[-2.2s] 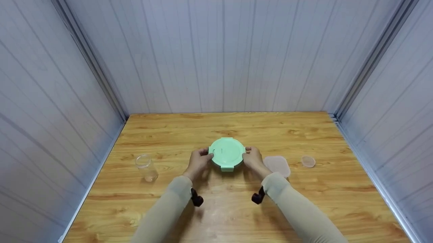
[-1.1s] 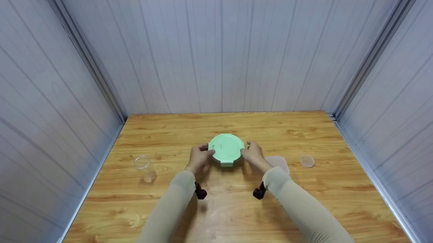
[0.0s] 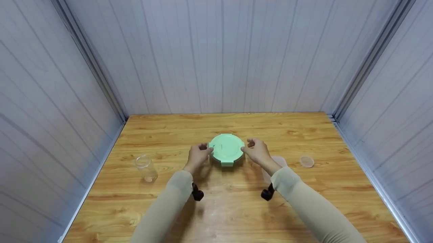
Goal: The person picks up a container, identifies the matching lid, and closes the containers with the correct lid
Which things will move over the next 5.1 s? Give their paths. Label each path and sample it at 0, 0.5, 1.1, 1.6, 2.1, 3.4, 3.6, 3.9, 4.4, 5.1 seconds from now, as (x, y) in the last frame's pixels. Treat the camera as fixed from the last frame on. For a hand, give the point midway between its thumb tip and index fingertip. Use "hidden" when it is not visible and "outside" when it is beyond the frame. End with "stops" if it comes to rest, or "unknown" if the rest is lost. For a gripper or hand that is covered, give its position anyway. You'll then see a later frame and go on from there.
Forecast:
left hand: (208, 145) (206, 143) (206, 143) (202, 142) (192, 141) (161, 149) (156, 151) (149, 153) (142, 155) (139, 162)
right hand: (243, 143) (244, 142) (247, 143) (249, 144) (249, 144) (260, 144) (261, 144) (263, 144) (267, 144) (276, 142)

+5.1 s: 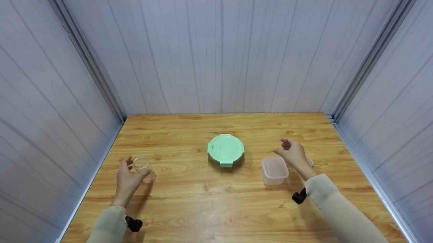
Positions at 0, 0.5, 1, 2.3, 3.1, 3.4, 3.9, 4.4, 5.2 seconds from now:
clear cylindrical jar: (145, 169) (144, 170) (144, 169) (162, 166) (179, 168) (186, 170) (196, 173) (209, 176) (224, 183)
left hand: (137, 162) (141, 165) (143, 167) (159, 161) (177, 166) (185, 168) (195, 171) (209, 172) (225, 178)
right hand: (275, 143) (281, 144) (287, 146) (300, 152) (304, 155) stops

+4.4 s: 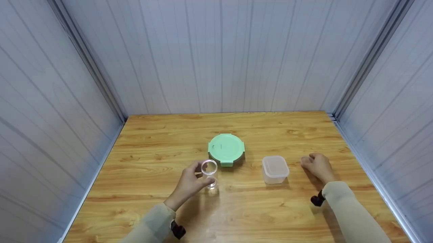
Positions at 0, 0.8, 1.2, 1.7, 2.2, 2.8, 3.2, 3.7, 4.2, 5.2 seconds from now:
clear cylindrical jar: (210, 175) (225, 182) (230, 186) (233, 188) stops
small round translucent lid: (306, 161) (307, 161) (307, 161) (307, 161) (306, 161) (307, 161) (306, 159) (302, 152) (297, 146) (283, 140)
left hand: (210, 171) (225, 178) (231, 182) (234, 185) (234, 187) (234, 187) (234, 187) (231, 187) (221, 185) (215, 170)
right hand: (304, 156) (305, 157) (305, 157) (305, 157) (304, 157) (305, 157) (303, 153) (299, 148) (294, 143) (279, 139)

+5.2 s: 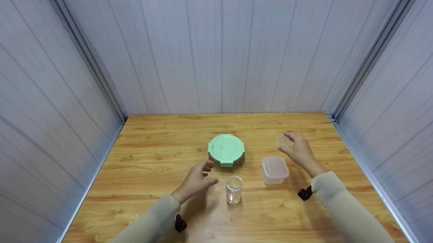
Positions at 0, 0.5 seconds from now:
small round translucent lid: (283, 141) (274, 140)
left hand: (215, 171) (218, 157)
right hand: (279, 139) (270, 139)

